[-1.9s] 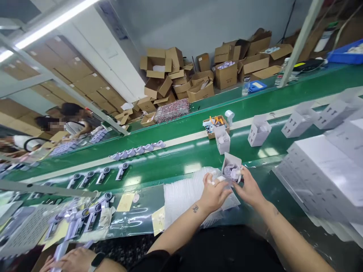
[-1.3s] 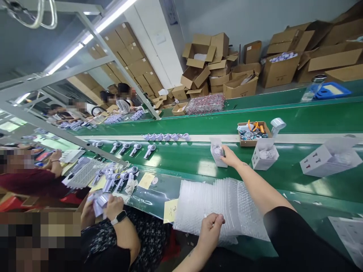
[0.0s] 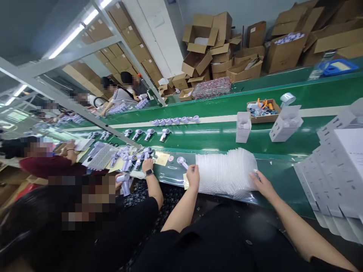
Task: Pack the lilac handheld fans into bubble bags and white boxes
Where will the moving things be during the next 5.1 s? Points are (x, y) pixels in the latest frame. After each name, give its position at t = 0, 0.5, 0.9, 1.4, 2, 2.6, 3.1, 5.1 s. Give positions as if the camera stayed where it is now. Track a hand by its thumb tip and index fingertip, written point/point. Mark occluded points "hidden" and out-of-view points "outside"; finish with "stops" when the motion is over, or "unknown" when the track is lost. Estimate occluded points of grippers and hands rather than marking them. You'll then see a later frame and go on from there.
lilac handheld fan: (184, 163) (187, 157) (285, 195) (304, 210) (297, 208) (294, 203) (292, 199) (217, 172)
clear bubble bag: hidden (251, 176) (265, 194) (275, 174) (272, 165) (273, 159) (285, 160) (214, 166)
left hand: (198, 166)/(198, 168) (192, 159)/(193, 161) (271, 193)/(264, 196) (263, 179)/(263, 181) (266, 180)/(266, 182) (267, 191)/(269, 193) (271, 183)/(266, 180) (212, 152)/(211, 148)
right hand: (251, 175)/(252, 171) (258, 189)/(257, 188) (278, 188)/(275, 187) (290, 204)/(288, 198) (278, 197)/(278, 186) (278, 191)/(280, 187) (279, 189)/(285, 192) (281, 174)/(289, 170)

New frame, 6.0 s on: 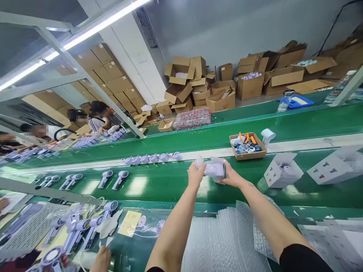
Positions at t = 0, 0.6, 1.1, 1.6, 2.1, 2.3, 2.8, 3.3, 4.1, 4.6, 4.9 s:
white product box: (217, 169) (231, 171) (247, 172) stops
lilac handheld fan: (212, 169) (226, 175) (229, 181) hidden hidden hidden hidden hidden hidden hidden hidden
lilac handheld fan: (161, 227) (161, 227) (162, 236) outside outside outside outside outside outside outside outside
clear bubble bag: (209, 168) (225, 175) (229, 179) hidden hidden hidden hidden hidden hidden hidden hidden
clear bubble bag: hidden hidden hidden hidden (275, 228) (285, 249) (291, 252) (281, 253) outside outside outside
left hand: (205, 163)/(202, 163) (227, 190)/(224, 182) (167, 237)/(166, 244) outside (281, 257)/(282, 257) outside outside outside outside outside unknown
right hand: (219, 181)/(222, 161) (231, 183)/(231, 166) (234, 205)/(237, 194) outside outside outside outside outside outside outside unknown

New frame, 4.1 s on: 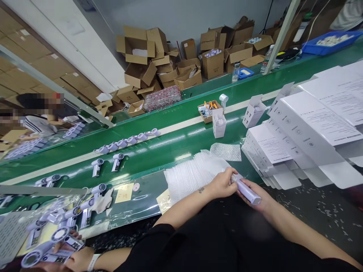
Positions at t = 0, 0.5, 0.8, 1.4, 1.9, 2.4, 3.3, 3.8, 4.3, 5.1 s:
white product box: hidden hidden hidden (268, 140) (195, 130) (197, 124) (206, 126) stops
lilac handheld fan: (245, 190) (235, 191) (229, 192) (192, 160) (190, 127) (196, 123) (199, 126) hidden hidden hidden
clear bubble bag: (234, 180) (235, 189) (228, 189) (188, 158) (188, 127) (196, 123) (199, 125) hidden hidden hidden
clear bubble bag: (226, 152) (226, 152) (226, 152) (226, 152) (226, 152) (226, 152) (223, 152) (216, 162) (217, 176) (223, 163)
left hand: (236, 185)/(237, 174) (222, 186)/(221, 175) (237, 213)/(239, 184) (175, 156)/(175, 154) (181, 124)/(180, 125) (198, 124)/(194, 122) (204, 165)/(205, 164) (213, 183)/(208, 172) (206, 185)/(203, 188) (220, 179)/(222, 178)
right hand: (238, 180)/(238, 180) (252, 189)/(253, 192) (246, 188)/(246, 186) (264, 153)/(259, 143) (205, 132)/(201, 130) (199, 133)/(197, 127) (221, 150)/(221, 148) (219, 163)/(225, 158) (230, 164)/(235, 161) (227, 182)/(223, 170)

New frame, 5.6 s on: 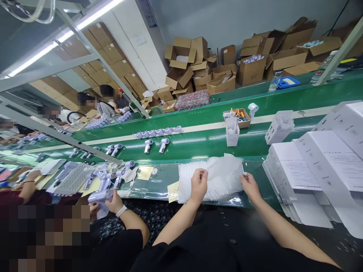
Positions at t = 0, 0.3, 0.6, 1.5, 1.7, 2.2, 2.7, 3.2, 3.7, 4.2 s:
lilac handheld fan: hidden hidden hidden hidden hidden hidden (160, 176) (164, 172) (161, 177) (178, 196)
clear bubble bag: (224, 175) (202, 162) (206, 178) (209, 178) (209, 191) (212, 190) (176, 193) (129, 213) (125, 194) (177, 173)
left hand: (206, 172)/(206, 173) (191, 172)/(189, 177) (187, 179)/(188, 186) (205, 192)/(209, 193) (204, 192)/(207, 189) (204, 200)/(207, 196) (170, 199)/(175, 193) (129, 227)/(135, 220) (137, 201)/(140, 197) (186, 178)/(189, 175)
right hand: (239, 174)/(240, 174) (229, 177)/(233, 172) (227, 183)/(230, 178) (214, 193)/(215, 188) (217, 195)/(218, 191) (219, 197)/(218, 191) (195, 203)/(197, 204) (166, 182)/(168, 172) (167, 176)/(169, 172) (192, 199)/(200, 174)

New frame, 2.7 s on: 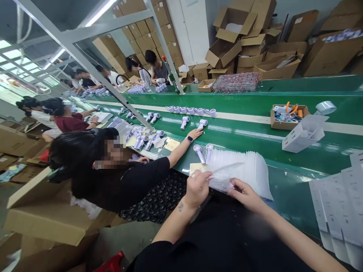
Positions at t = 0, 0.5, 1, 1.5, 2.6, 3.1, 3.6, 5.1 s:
lilac handheld fan: (199, 153) (194, 149) (198, 154) (227, 181) (321, 213) (319, 210) (318, 235) (249, 142)
clear bubble bag: (222, 177) (174, 179) (178, 161) (236, 160) (291, 158) (298, 164) (297, 204) (242, 140)
left hand: (205, 178)/(211, 174) (163, 186)/(168, 182) (173, 167)/(175, 165) (226, 164)/(229, 162) (275, 199)/(293, 201) (279, 199)/(284, 198) (286, 211)/(289, 211) (236, 131)/(234, 132)
right hand: (228, 191)/(228, 192) (192, 159)/(195, 151) (201, 155)/(202, 152) (233, 188)/(240, 166) (299, 204)/(302, 194) (305, 201)/(307, 200) (316, 228)/(317, 242) (299, 182)/(298, 179)

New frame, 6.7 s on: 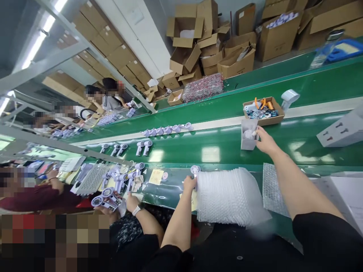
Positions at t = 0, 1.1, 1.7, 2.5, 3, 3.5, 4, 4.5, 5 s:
white product box: (249, 134) (280, 149) stops
white product box: hidden (303, 202) (303, 202) (303, 202) (303, 202) (303, 202) (303, 202) (281, 196) (238, 132)
lilac handheld fan: (195, 174) outside outside outside (282, 269) outside outside (208, 219) (202, 167)
clear bubble bag: hidden hidden (260, 206) (236, 214) (256, 200) (284, 270) outside (203, 210) (198, 165)
left hand: (196, 178)/(193, 177) (277, 230)/(278, 225) (258, 219)/(257, 217) (244, 257)/(257, 259) (254, 239)/(254, 241) (261, 264)/(267, 262) outside/(259, 269) (192, 204)/(193, 200) (184, 164)/(186, 164)
right hand: (256, 142)/(251, 135) (310, 266)/(300, 261) outside/(280, 251) (268, 267)/(265, 239) (278, 258)/(286, 246) outside outside (282, 242)/(289, 241) (230, 146)/(240, 140)

